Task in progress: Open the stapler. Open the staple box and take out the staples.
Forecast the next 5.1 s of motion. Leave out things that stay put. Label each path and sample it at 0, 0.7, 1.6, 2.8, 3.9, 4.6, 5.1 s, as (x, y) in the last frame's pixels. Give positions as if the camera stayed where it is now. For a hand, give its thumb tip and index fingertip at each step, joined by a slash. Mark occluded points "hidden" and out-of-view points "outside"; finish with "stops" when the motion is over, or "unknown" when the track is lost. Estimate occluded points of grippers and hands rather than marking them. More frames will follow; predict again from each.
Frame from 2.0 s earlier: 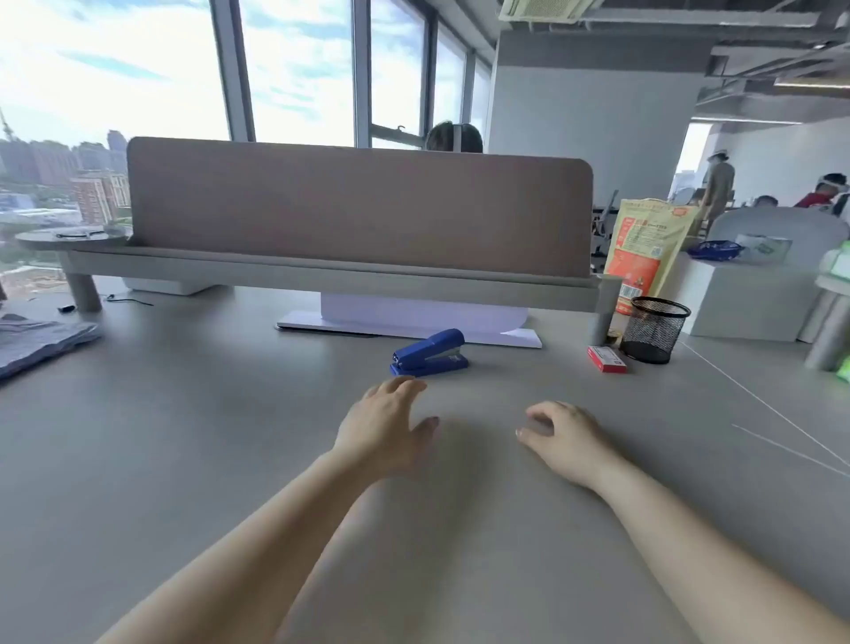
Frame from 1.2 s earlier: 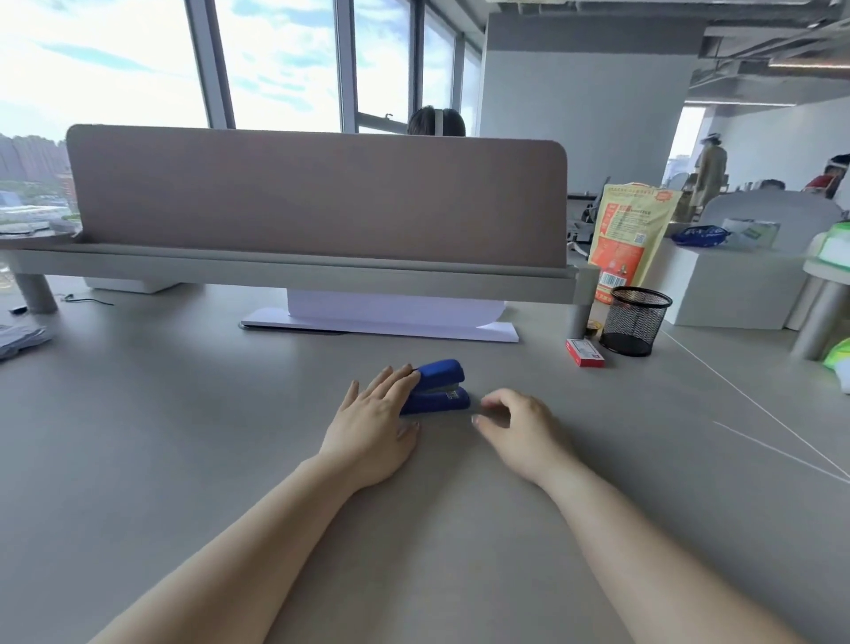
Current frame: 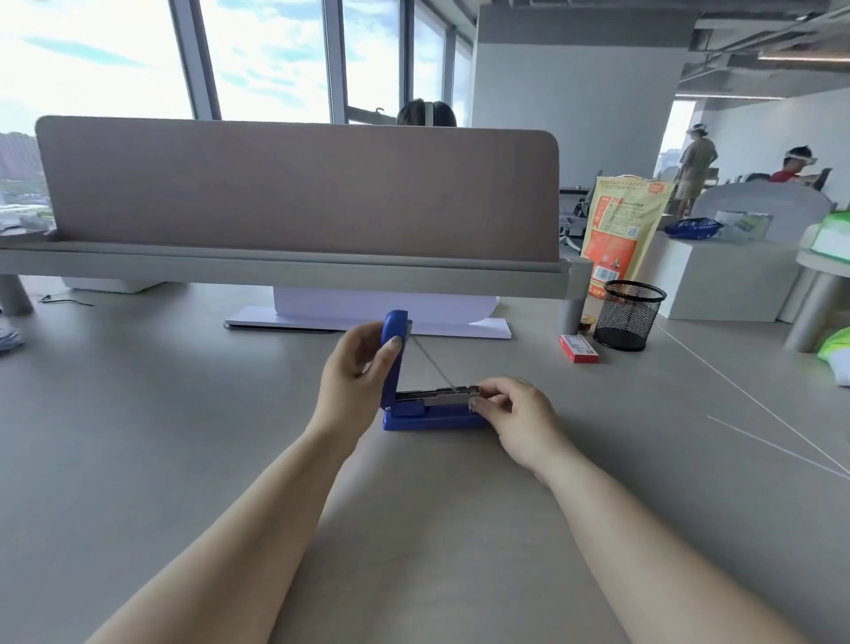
blue stapler: (417, 402) (401, 406) (384, 396) stops
red and white staple box: (578, 348) (578, 348) (578, 348) (577, 447) (576, 453) (559, 453) (555, 449)
left hand: (394, 341)/(396, 328) (348, 397)/(318, 385) (564, 433)/(556, 406) (545, 444)/(554, 423) (563, 470)/(564, 439) (559, 470)/(556, 427) (551, 462)/(551, 421)
right hand: (470, 399)/(469, 398) (478, 402)/(476, 392) (581, 368)/(584, 345) (590, 469)/(597, 433) (612, 483)/(608, 446) (630, 489)/(609, 452) (615, 467)/(605, 431)

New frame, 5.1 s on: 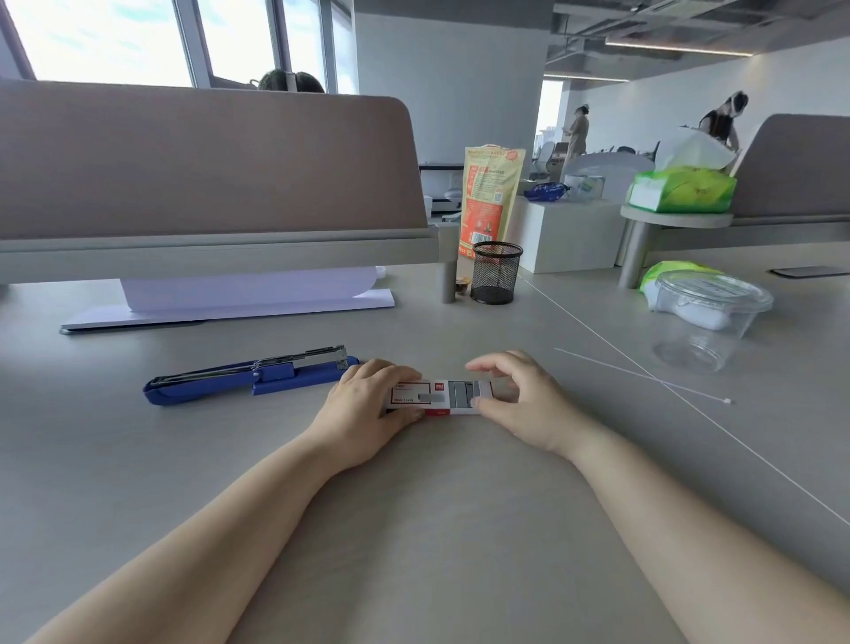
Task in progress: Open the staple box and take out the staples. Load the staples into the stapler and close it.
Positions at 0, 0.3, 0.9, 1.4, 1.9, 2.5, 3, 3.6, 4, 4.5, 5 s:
blue stapler: (255, 376) (255, 376) (255, 376) (255, 376) (255, 376) (255, 376) (255, 376) (255, 376) (255, 376) (251, 392) (245, 393)
silver strip of staples: hidden hidden hidden (467, 392) (490, 376) (467, 391) (453, 389) (460, 376) (431, 355) (286, 361) (307, 340)
left hand: (421, 407)/(419, 372) (422, 409)/(419, 373) (422, 408)/(421, 370) (421, 406)/(420, 369) (422, 402)/(415, 369) (424, 403)/(416, 370) (426, 406)/(414, 371) (425, 404)/(413, 369) (307, 371)/(289, 329) (244, 385)/(241, 371) (242, 392)/(236, 372)
right hand: (474, 401)/(464, 372) (469, 395)/(457, 383) (471, 390)/(463, 382) (468, 384)/(468, 379) (495, 365)/(493, 361) (474, 376)/(469, 376) (460, 377)/(454, 377) (471, 373)/(468, 369) (443, 348)/(437, 346) (308, 349)/(295, 346) (327, 341)/(318, 334)

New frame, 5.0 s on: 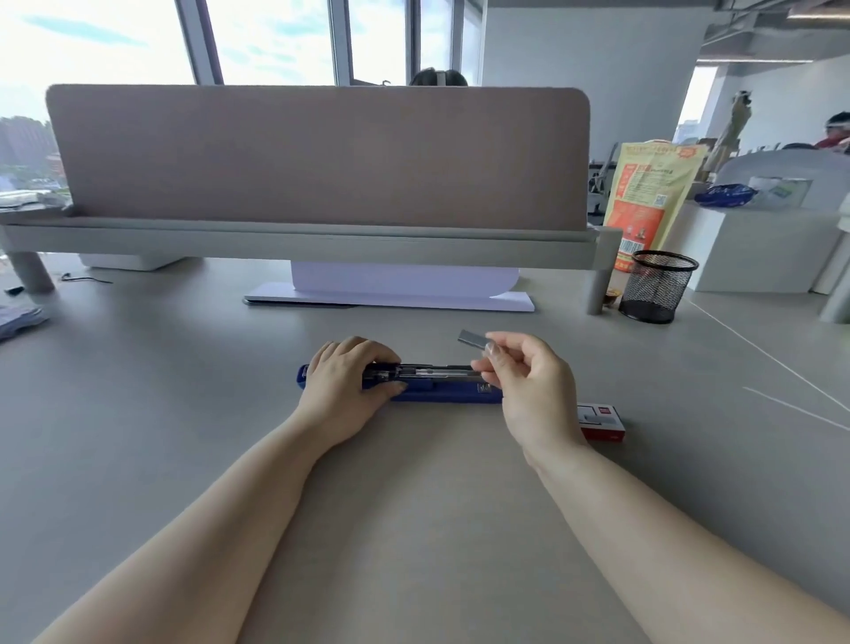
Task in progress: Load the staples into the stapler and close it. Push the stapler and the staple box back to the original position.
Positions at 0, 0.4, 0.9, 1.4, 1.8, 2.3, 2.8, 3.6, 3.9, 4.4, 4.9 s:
blue stapler: (404, 382) (404, 383) (406, 381) (407, 381) (405, 382) (407, 377) (450, 373) (452, 376) (449, 375) (461, 364) (471, 308)
red and white staple box: (595, 421) (595, 421) (595, 421) (595, 421) (595, 421) (595, 421) (595, 421) (595, 421) (566, 415) (567, 390) (532, 321)
silver strip of staples: (474, 340) (459, 361) (458, 370) (463, 373) hidden hidden hidden hidden hidden hidden hidden
left hand: (401, 381)/(396, 360) (402, 386)/(394, 363) (401, 384)/(396, 361) (402, 384)/(395, 363) (400, 367)/(388, 344) (315, 294)/(286, 280) (450, 375)/(445, 326) (451, 395)/(449, 338) (458, 403)/(445, 351) (470, 391)/(448, 333) (481, 331)/(464, 288)
right hand: (494, 343)/(486, 336) (475, 358)/(470, 349) (473, 364)/(469, 357) (479, 369)/(474, 359) (496, 372)/(485, 357) (510, 381)/(487, 339) (537, 374)/(511, 342) (520, 384)/(480, 350) (569, 416)/(543, 404) (558, 407)/(542, 382) (511, 338)/(515, 317)

